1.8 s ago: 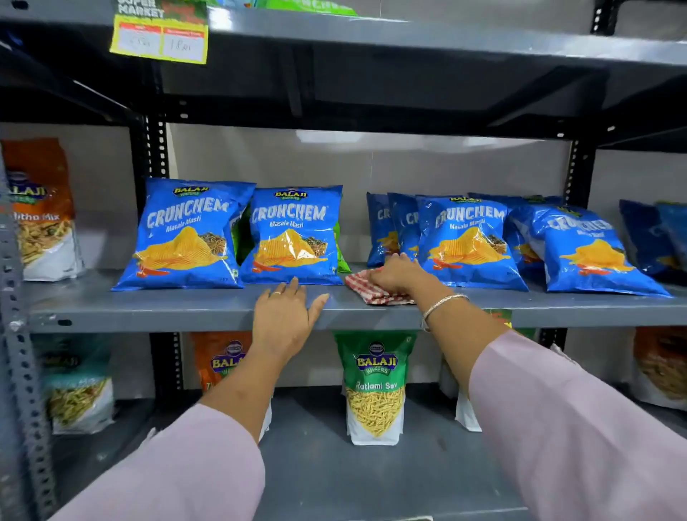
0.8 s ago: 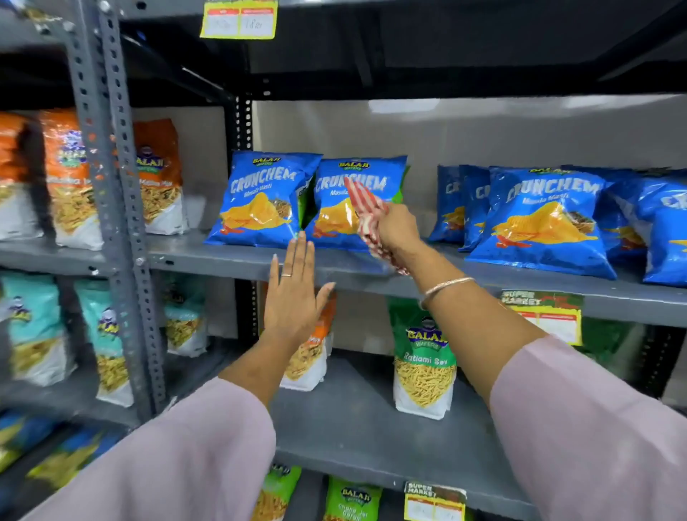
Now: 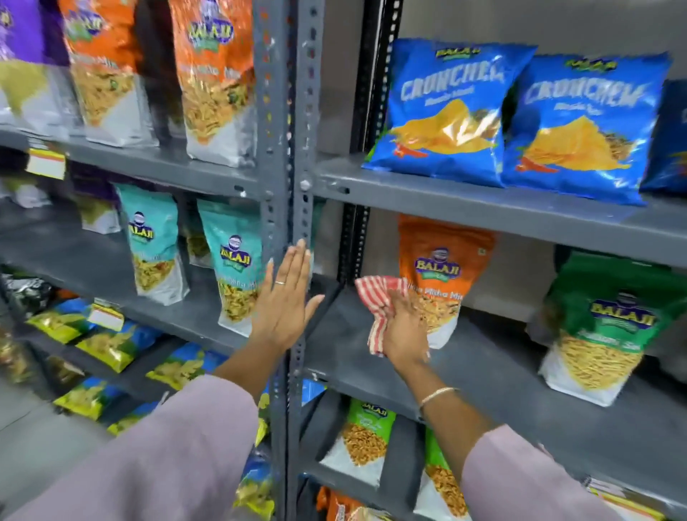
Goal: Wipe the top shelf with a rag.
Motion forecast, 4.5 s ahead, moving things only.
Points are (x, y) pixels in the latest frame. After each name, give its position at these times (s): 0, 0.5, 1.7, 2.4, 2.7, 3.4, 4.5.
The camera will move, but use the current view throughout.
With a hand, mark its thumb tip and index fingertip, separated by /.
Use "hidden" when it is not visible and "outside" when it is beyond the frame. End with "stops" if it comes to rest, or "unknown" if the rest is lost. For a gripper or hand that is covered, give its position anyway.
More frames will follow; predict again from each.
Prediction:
red and white checkered rag: (380, 304) (369, 345) (344, 300) (358, 330) (366, 326) (350, 295) (428, 374)
right hand: (395, 310)/(394, 286) (363, 347)/(382, 328) (330, 297)/(341, 283) (360, 326)/(346, 311) (359, 324)/(365, 313) (341, 297)/(341, 280) (412, 364)/(424, 351)

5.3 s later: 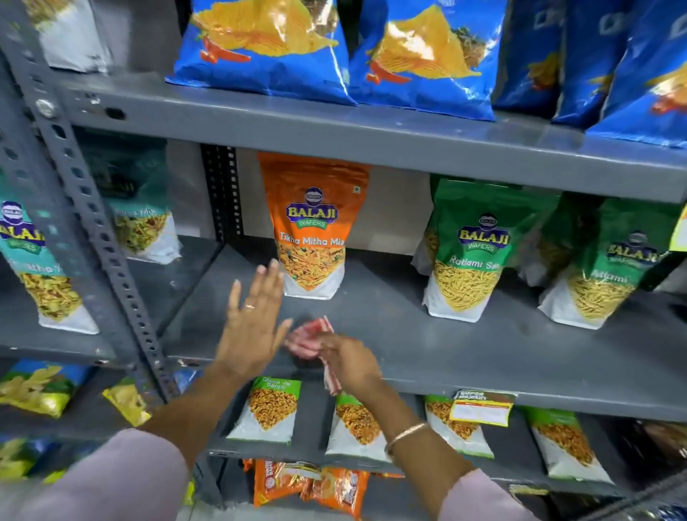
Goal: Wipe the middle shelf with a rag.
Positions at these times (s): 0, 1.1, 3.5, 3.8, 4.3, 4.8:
red and white checkered rag: (316, 346) (367, 272) (363, 259) (367, 299) (389, 312) (380, 327)
left hand: (291, 310)/(278, 265) (321, 356)/(305, 337) (318, 354)/(304, 337) (317, 361)/(305, 342) (314, 358)/(303, 343) (314, 361)/(301, 346)
right hand: (330, 349)/(318, 335) (359, 274)/(354, 257) (355, 263)/(360, 255) (368, 304)/(362, 290) (387, 310)/(375, 305) (383, 330)/(375, 318)

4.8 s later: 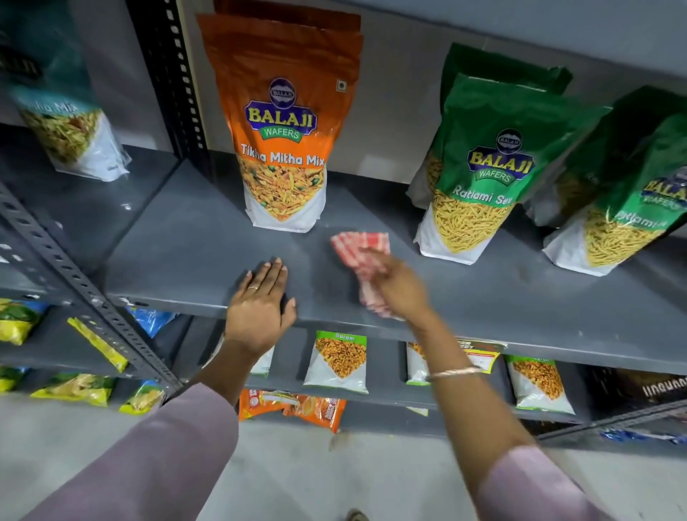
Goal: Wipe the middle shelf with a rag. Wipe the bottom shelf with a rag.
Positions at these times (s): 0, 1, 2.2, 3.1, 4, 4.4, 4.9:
red and white checkered rag: (365, 266) (524, 294) (507, 240) (565, 342) (534, 295) (530, 294) (642, 311)
left hand: (287, 301)/(274, 282) (469, 302)/(420, 289) (496, 318)/(445, 306) (493, 325)/(448, 296) (493, 329)/(451, 306) (493, 329)/(450, 306) (641, 336)/(570, 327)
right hand: (368, 269)/(360, 255) (535, 304)/(530, 288) (505, 241)/(495, 226) (581, 356)/(554, 334) (529, 305)/(525, 278) (522, 303)/(520, 275) (637, 319)/(637, 290)

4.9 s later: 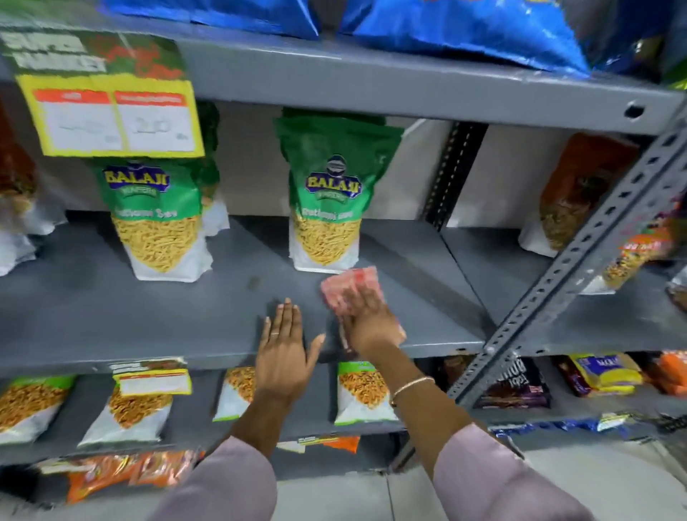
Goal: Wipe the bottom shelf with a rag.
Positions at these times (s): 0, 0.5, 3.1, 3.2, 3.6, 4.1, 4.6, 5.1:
red and white checkered rag: (357, 301) (366, 296) hidden (429, 290) (435, 281) (379, 250) (370, 238) (447, 263)
left hand: (319, 326)/(292, 329) (344, 324)/(310, 326) (340, 336)/(315, 309) (340, 336)/(315, 309) (340, 326)/(314, 325) stops
right hand: (348, 310)/(356, 281) (369, 307)/(362, 283) unknown

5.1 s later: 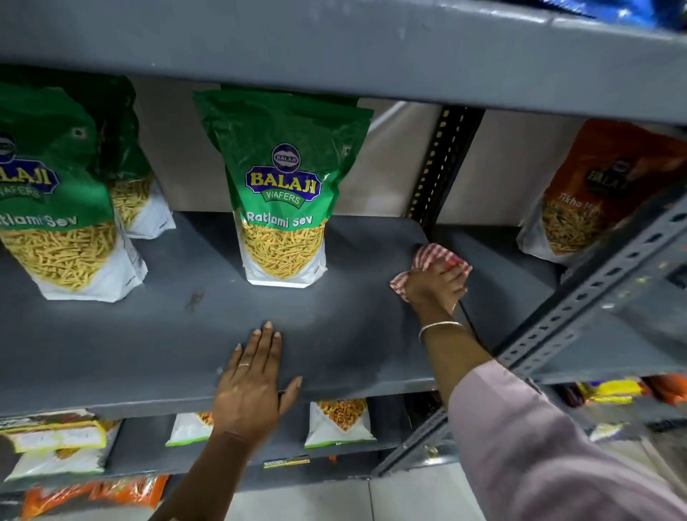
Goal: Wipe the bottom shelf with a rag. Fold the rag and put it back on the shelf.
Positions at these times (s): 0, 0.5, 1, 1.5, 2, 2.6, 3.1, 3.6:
red and white checkered rag: (433, 271) (343, 320) (370, 312) (391, 313) (382, 320) (357, 348) (110, 375) hidden
left hand: (295, 359)/(266, 346) (295, 366)/(262, 361) (283, 382)/(245, 333) (322, 365)/(285, 323) (322, 369)/(290, 335) (339, 329)/(341, 327) (58, 346)/(110, 299) unknown
right hand: (418, 269)/(448, 259) (341, 325)/(346, 294) (372, 316)/(357, 293) (390, 318)/(376, 301) (362, 327)/(370, 294) (357, 333)/(362, 327) (141, 308)/(90, 290) unknown

